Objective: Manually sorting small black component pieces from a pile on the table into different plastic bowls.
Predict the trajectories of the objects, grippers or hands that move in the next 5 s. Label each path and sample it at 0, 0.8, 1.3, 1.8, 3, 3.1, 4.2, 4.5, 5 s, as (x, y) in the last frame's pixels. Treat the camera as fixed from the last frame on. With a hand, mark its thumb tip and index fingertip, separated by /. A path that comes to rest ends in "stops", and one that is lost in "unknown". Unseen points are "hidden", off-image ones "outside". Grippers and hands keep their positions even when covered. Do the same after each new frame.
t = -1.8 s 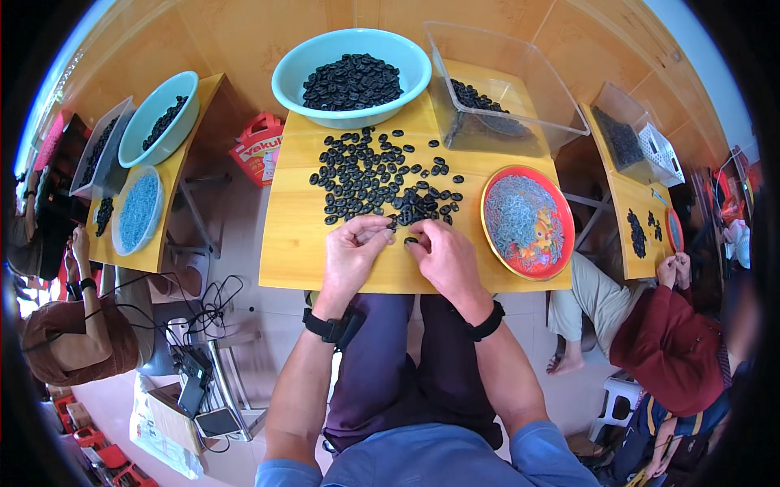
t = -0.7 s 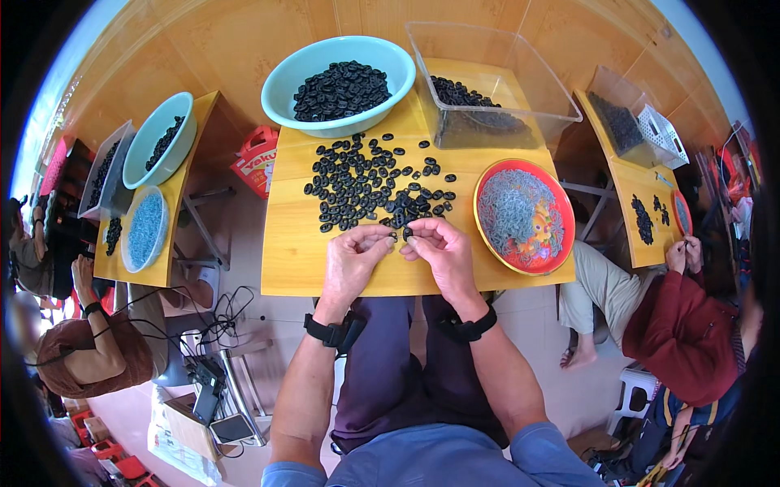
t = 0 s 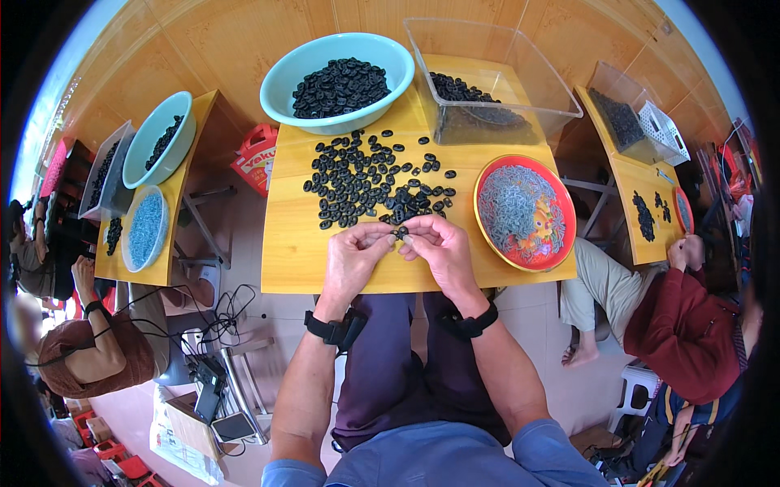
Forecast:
left hand: (389, 238)/(389, 231) (392, 234)/(392, 229) (400, 244)/(398, 232) (409, 254)/(405, 233) (369, 223)/(370, 211) (365, 223)/(366, 211) (383, 235)/(384, 226) (393, 243)/(394, 231) (386, 236)/(387, 231)
right hand: (410, 236)/(405, 225) (409, 233)/(406, 226) (411, 234)/(407, 227) (407, 238)/(410, 223) (418, 221)/(413, 217) (408, 225)/(402, 222) (400, 246)/(401, 241) (411, 239)/(410, 235) (568, 234)/(568, 232)

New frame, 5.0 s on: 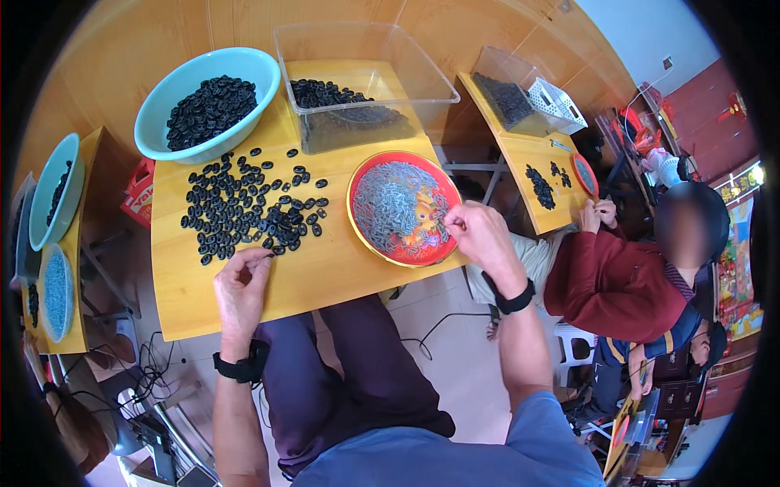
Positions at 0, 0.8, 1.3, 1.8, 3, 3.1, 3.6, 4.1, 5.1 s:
small metal spring: hidden hidden (422, 237) (292, 252) (286, 262) (285, 262) (283, 262) hidden hidden
right hand: (456, 221)/(455, 218) (429, 243)/(428, 243) (433, 236)/(428, 234) (299, 263)/(295, 250) (292, 261)/(289, 255) (291, 261)/(289, 256) (289, 259)/(289, 258) (290, 256)/(289, 251) (288, 268)/(288, 253)

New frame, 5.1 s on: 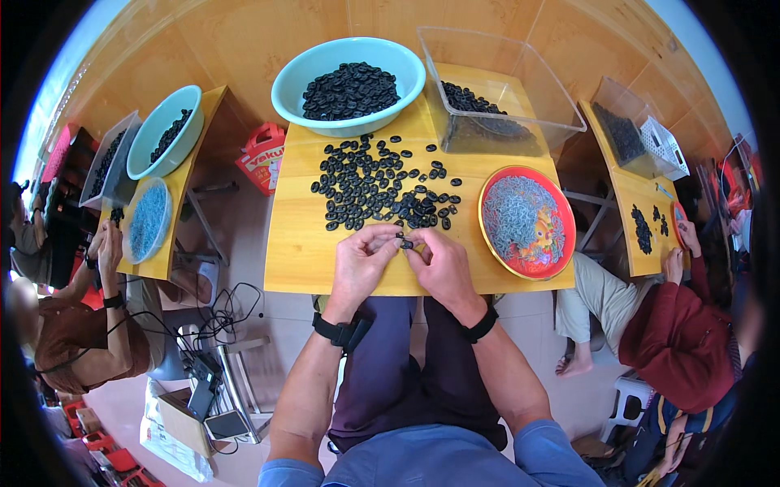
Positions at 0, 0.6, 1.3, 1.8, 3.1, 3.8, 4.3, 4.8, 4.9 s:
right hand: (410, 251)/(412, 238) (425, 241)/(419, 229) (415, 246)/(414, 241) (415, 245)/(415, 243) (428, 236)/(417, 227) (423, 236)/(416, 229) (422, 239)/(416, 229) stops

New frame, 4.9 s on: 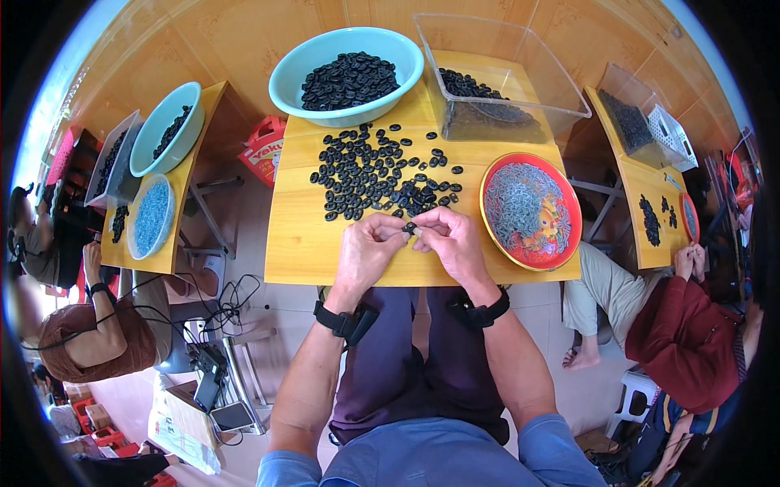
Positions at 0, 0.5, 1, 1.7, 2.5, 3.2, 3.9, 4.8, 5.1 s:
black oval plastic shell: (411, 226) (412, 239) (413, 246) (410, 249) hidden hidden hidden hidden hidden
left hand: (404, 235)/(401, 226) (413, 248)/(411, 227) (416, 255)/(412, 239) (418, 255)/(407, 245) (368, 211)/(360, 200) (376, 219)/(372, 206) (383, 233)/(382, 228) (387, 233)/(386, 226) (394, 234)/(395, 225)
right hand: (421, 231)/(414, 224) (419, 234)/(418, 221) (417, 242)/(418, 229) (417, 246)/(421, 236) (406, 166)/(401, 165) (388, 208)/(390, 208) (542, 240)/(540, 238) (553, 252)/(551, 251) (509, 255)/(513, 250)

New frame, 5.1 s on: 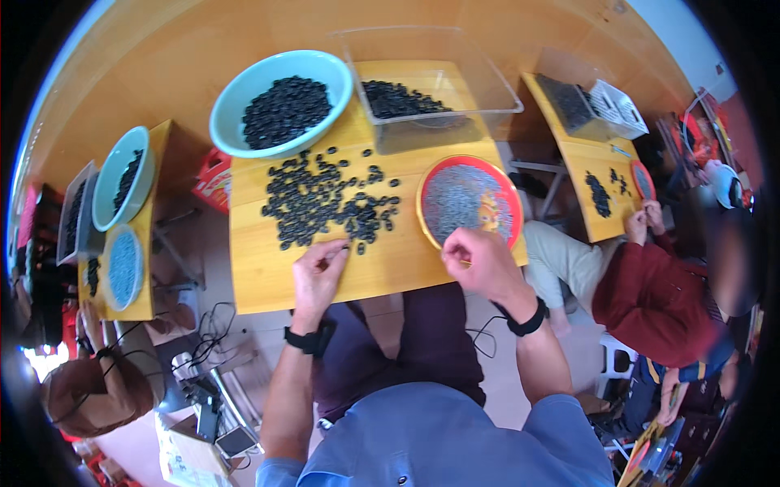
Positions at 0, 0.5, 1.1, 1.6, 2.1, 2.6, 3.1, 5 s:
right hand: (451, 256)/(453, 251) (364, 251)/(369, 249) (364, 254)/(368, 252) (363, 255)/(365, 250) (368, 250)/(364, 244) (372, 256)/(374, 248) (373, 244)/(365, 236) (365, 245)/(360, 239)

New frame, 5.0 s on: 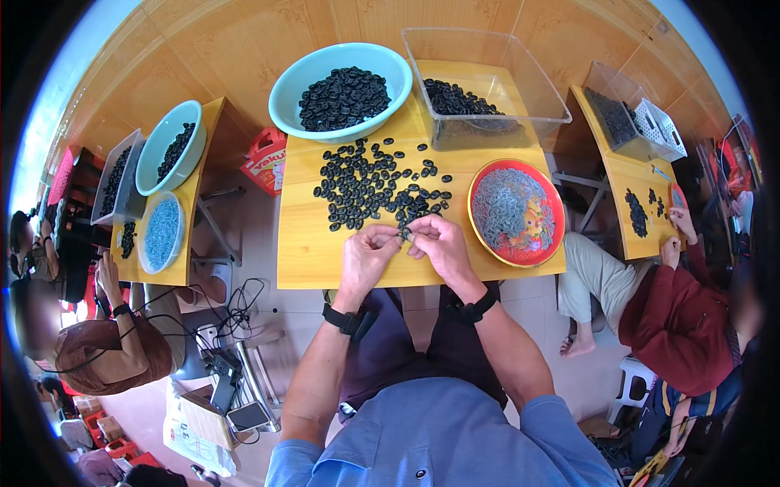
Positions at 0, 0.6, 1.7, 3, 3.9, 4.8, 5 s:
black oval plastic shell: (407, 233) (407, 232) (407, 251) hidden hidden hidden hidden
left hand: (399, 239)/(396, 234) (398, 239)/(395, 234) (412, 260)/(408, 244) (361, 220)/(358, 211) (375, 230)/(373, 224) (383, 238)/(381, 232) (383, 239)/(381, 232)
right hand: (413, 236)/(409, 229) (412, 237)/(408, 230) (411, 248)/(409, 236) (395, 227)/(385, 218) (389, 230)/(394, 231) (518, 252)/(514, 253) (514, 250)/(511, 252)

